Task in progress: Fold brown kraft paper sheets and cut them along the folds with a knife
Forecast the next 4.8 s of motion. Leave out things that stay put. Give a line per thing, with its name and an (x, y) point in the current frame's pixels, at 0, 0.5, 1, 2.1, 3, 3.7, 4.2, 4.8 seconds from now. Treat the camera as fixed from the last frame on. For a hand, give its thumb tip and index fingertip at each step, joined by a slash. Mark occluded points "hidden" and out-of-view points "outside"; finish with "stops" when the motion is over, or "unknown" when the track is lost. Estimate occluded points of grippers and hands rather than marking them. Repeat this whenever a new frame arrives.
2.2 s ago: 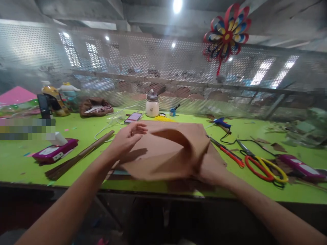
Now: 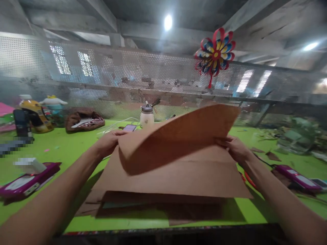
folded brown kraft paper sheets: (171, 153) (170, 175) (170, 176) (166, 173) (167, 178) (166, 177) (167, 179) (170, 178)
left hand: (131, 140)/(133, 136) (128, 162)/(126, 160) (127, 163)/(127, 163) (128, 159)/(133, 154) (126, 160)/(130, 158) (129, 160)/(129, 161) (129, 160)/(130, 160) (174, 176)/(178, 168)

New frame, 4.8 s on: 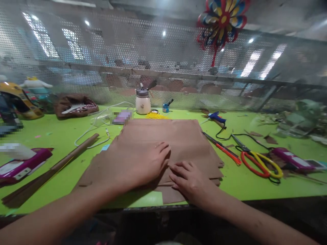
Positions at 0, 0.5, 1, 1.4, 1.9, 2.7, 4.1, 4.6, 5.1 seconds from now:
folded brown kraft paper sheets: (165, 162) (163, 166) (162, 164) (163, 162) (154, 161) (160, 160) (162, 148) (157, 153) (154, 154)
red and black utility knife: (223, 149) (223, 149) (223, 149) (223, 149) (223, 149) (223, 149) (223, 149) (223, 149) (216, 140)
left hand: (168, 159)/(173, 152) (168, 166)/(171, 154) (168, 167)/(164, 148) (146, 161)/(137, 147) (147, 157)/(145, 148) (121, 151)/(115, 144) (131, 133)/(130, 132) (114, 161)/(118, 165) unknown
right hand: (174, 186)/(170, 177) (173, 180)/(171, 180) (170, 159)/(168, 147) (189, 157)/(193, 145) (164, 159)/(161, 152) (196, 157)/(198, 147) (198, 132)/(199, 132) (201, 167)/(192, 168) (218, 145)/(213, 144)

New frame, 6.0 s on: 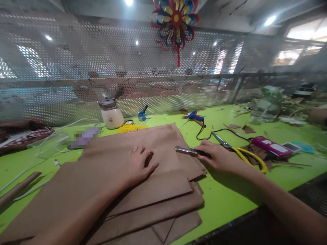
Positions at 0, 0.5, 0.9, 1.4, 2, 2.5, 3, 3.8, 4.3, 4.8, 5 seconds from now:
folded brown kraft paper sheets: (120, 187) (123, 188) (119, 189) (117, 190) (122, 186) (133, 185) (131, 189) stops
red and black utility knife: (197, 153) (197, 155) (203, 159) (199, 157) (218, 194) (227, 181) (221, 189) (222, 193) (226, 195) (229, 195) (225, 192)
left hand: (157, 162)/(152, 157) (157, 162)/(153, 156) (157, 162)/(154, 157) (157, 161)/(154, 158) (157, 160)/(154, 158) (163, 157)/(161, 158) (167, 182)/(168, 169) (166, 178)/(167, 167) stops
right hand: (200, 156)/(193, 153) (201, 159)/(194, 157) (203, 162)/(195, 160) (199, 161)/(191, 158) (217, 200)/(206, 189) (222, 187)/(210, 177) (219, 192)/(208, 182) (220, 198)/(208, 190) (228, 198)/(216, 188) (232, 201)/(218, 190) (226, 198)/(214, 189)

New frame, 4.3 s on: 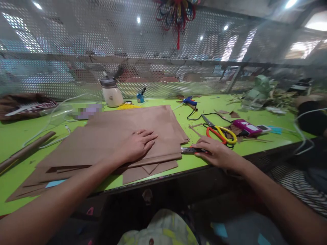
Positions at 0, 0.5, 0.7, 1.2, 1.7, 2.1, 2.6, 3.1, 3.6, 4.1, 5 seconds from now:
red and black utility knife: (194, 150) (195, 150) (193, 148) (195, 152) (192, 154) (182, 152) (180, 154) (183, 148) (181, 149) (179, 152) (172, 152)
left hand: (153, 142)/(156, 136) (153, 142)/(156, 136) (153, 142)/(156, 136) (154, 142)/(157, 137) (154, 142)/(157, 137) (154, 142)/(157, 137) (154, 142)/(157, 137) (160, 139)/(160, 137) (135, 147)/(141, 142) stops
right hand: (196, 154)/(190, 149) (198, 155)/(191, 149) (194, 153)/(188, 149) (195, 156)/(190, 152) (192, 158)/(188, 154) (181, 156)/(179, 153) (181, 159)/(182, 157) (182, 152)/(180, 149) (180, 153)/(178, 151) (179, 156)/(176, 154) (172, 157)/(171, 155)

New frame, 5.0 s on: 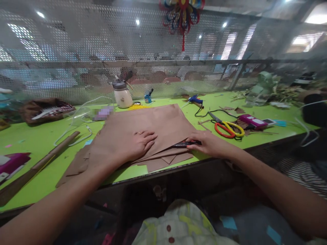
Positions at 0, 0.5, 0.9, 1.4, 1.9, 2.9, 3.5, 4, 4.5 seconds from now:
folded brown kraft paper sheets: (143, 142) (143, 142) (143, 142) (144, 141) (143, 140) (152, 142) (154, 141) stops
red and black utility knife: (188, 144) (185, 146) (181, 147) (172, 149) (163, 154) (178, 151) (174, 153) (166, 156) (161, 160)
left hand: (154, 142)/(157, 137) (154, 142)/(158, 137) (154, 142)/(158, 137) (154, 143)/(158, 137) (154, 142)/(157, 137) (146, 143)/(147, 140) (141, 146)/(146, 141) stops
right hand: (188, 147)/(186, 146) (187, 148)/(184, 148) (181, 150)/(179, 148) (173, 153)/(172, 151) (164, 157)/(163, 155) (177, 155)/(176, 152) (175, 158)/(173, 156) (168, 160)/(165, 157) (160, 165)/(158, 162)

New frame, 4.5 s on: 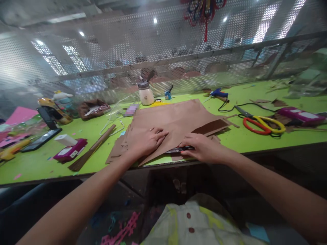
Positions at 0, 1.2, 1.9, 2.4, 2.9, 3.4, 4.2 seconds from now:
folded brown kraft paper sheets: (176, 132) (174, 131) (174, 132) (173, 131) (171, 137) (168, 136) (169, 138)
red and black utility knife: (183, 149) (177, 154) (167, 158) (162, 160) (191, 130) (222, 118) (231, 120)
left hand: (164, 137)/(169, 133) (163, 141)/(168, 134) (163, 142)/(168, 135) (163, 142)/(167, 135) (162, 141)/(164, 134) (164, 134)/(162, 135) (170, 125)/(165, 123)
right hand: (183, 153)/(180, 150) (178, 156)/(176, 154) (168, 160)/(168, 159) (163, 163)/(163, 162) (198, 134)/(195, 130) (226, 116)/(227, 114) (201, 137)/(191, 132)

